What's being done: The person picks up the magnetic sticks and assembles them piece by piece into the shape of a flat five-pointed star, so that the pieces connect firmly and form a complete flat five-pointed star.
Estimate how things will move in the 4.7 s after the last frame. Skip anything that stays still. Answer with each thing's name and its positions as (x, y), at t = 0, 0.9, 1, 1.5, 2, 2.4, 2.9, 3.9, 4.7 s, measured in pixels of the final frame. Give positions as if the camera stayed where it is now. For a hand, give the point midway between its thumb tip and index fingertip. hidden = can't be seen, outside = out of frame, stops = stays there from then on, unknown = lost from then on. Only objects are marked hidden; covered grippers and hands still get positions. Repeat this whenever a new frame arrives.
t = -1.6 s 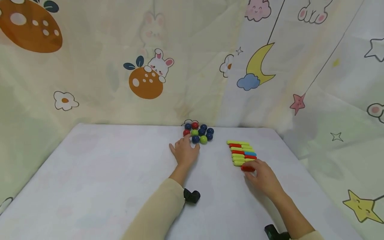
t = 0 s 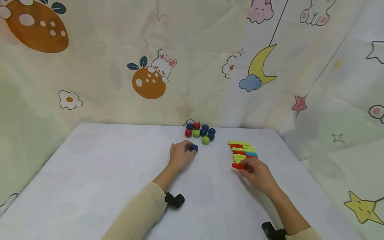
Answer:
dark blue magnetic ball: (194, 148) (187, 161) (187, 163) (187, 164) (186, 164) (187, 164) (187, 165) (185, 164) (182, 163)
red magnetic stick: (239, 167) (212, 164) (210, 164) (203, 165) (198, 165) (198, 162) (195, 158) (188, 156) (182, 153)
left hand: (195, 148) (188, 162) stops
right hand: (242, 170) (215, 165) (213, 165) (204, 166) (200, 165) (200, 161) (196, 157) (212, 161) (242, 160)

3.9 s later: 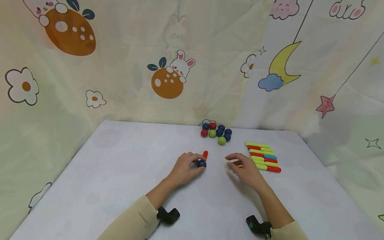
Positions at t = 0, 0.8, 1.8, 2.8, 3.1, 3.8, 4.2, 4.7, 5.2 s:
red magnetic stick: (205, 156) (198, 153) stops
yellow-green magnetic stick: (261, 167) (261, 167) (261, 169) (253, 160) (240, 161) (218, 159) (210, 162) stops
right hand: (229, 162) (261, 163) (264, 171) (255, 164) (242, 163) (220, 161) (213, 164) (214, 159) (223, 145)

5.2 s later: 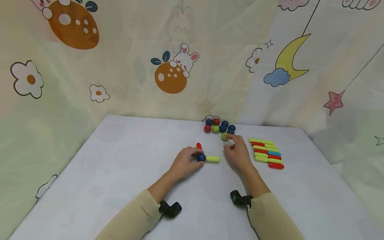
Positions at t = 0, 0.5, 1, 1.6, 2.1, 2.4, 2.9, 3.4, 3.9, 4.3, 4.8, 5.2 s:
yellow-green magnetic stick: (213, 159) (213, 159) (213, 159) (213, 159) (213, 159) (213, 159) (213, 159) (213, 159) (213, 160) (213, 160) (210, 162) (206, 165)
green magnetic ball: (225, 137) (226, 138) (224, 142) (229, 144) (235, 153) (232, 157) (228, 160) (226, 161) (224, 161) (224, 162) (221, 167) (214, 174)
right hand: (226, 141) (226, 139) (226, 142) (230, 143) (236, 151) (234, 156) (230, 160) (228, 161) (228, 161) (228, 162) (224, 166) (217, 172)

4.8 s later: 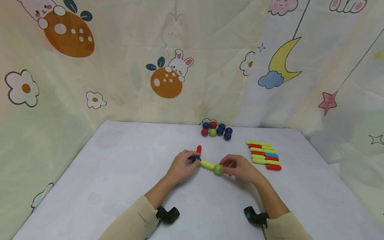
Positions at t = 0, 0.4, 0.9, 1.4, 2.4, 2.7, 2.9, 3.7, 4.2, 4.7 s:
green magnetic ball: (218, 169) (211, 177) stops
dark blue magnetic ball: (227, 136) (227, 136) (227, 136) (227, 137) (225, 140) (225, 141) (224, 143) (215, 148) (212, 150) (212, 150)
right hand: (221, 169) (214, 175) (227, 149) (229, 137) (229, 138) (228, 140) (227, 141) (218, 147) (215, 149) (222, 145)

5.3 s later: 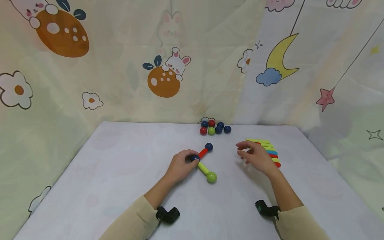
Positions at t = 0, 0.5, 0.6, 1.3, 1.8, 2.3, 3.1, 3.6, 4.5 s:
red magnetic stick: (277, 164) (275, 164) (275, 164) (273, 165) (273, 167) (270, 160) (263, 153) (247, 149) (224, 148)
right hand: (239, 149) (256, 154) (259, 154) (276, 163) (275, 169) (270, 163) (262, 154) (247, 150) (224, 148)

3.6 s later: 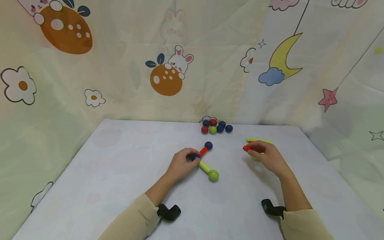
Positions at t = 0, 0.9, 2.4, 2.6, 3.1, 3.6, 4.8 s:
dark blue magnetic ball: (197, 157) (196, 157) (198, 170) (196, 172) (194, 175) stops
red magnetic stick: (203, 151) (203, 152) (201, 159) (199, 161) (196, 165) stops
yellow-green magnetic stick: (205, 167) (205, 167) (209, 175) (208, 176) (206, 178) stops
green magnetic ball: (214, 175) (214, 175) (220, 180) stops
dark blue magnetic ball: (208, 145) (208, 145) (204, 151) (201, 152) (196, 154) (192, 154) (192, 155)
red magnetic stick: (249, 149) (226, 147) (214, 150) (212, 151) (205, 152) stops
right hand: (249, 149) (226, 147) (215, 150) (213, 151) (208, 150) (218, 138) (231, 130)

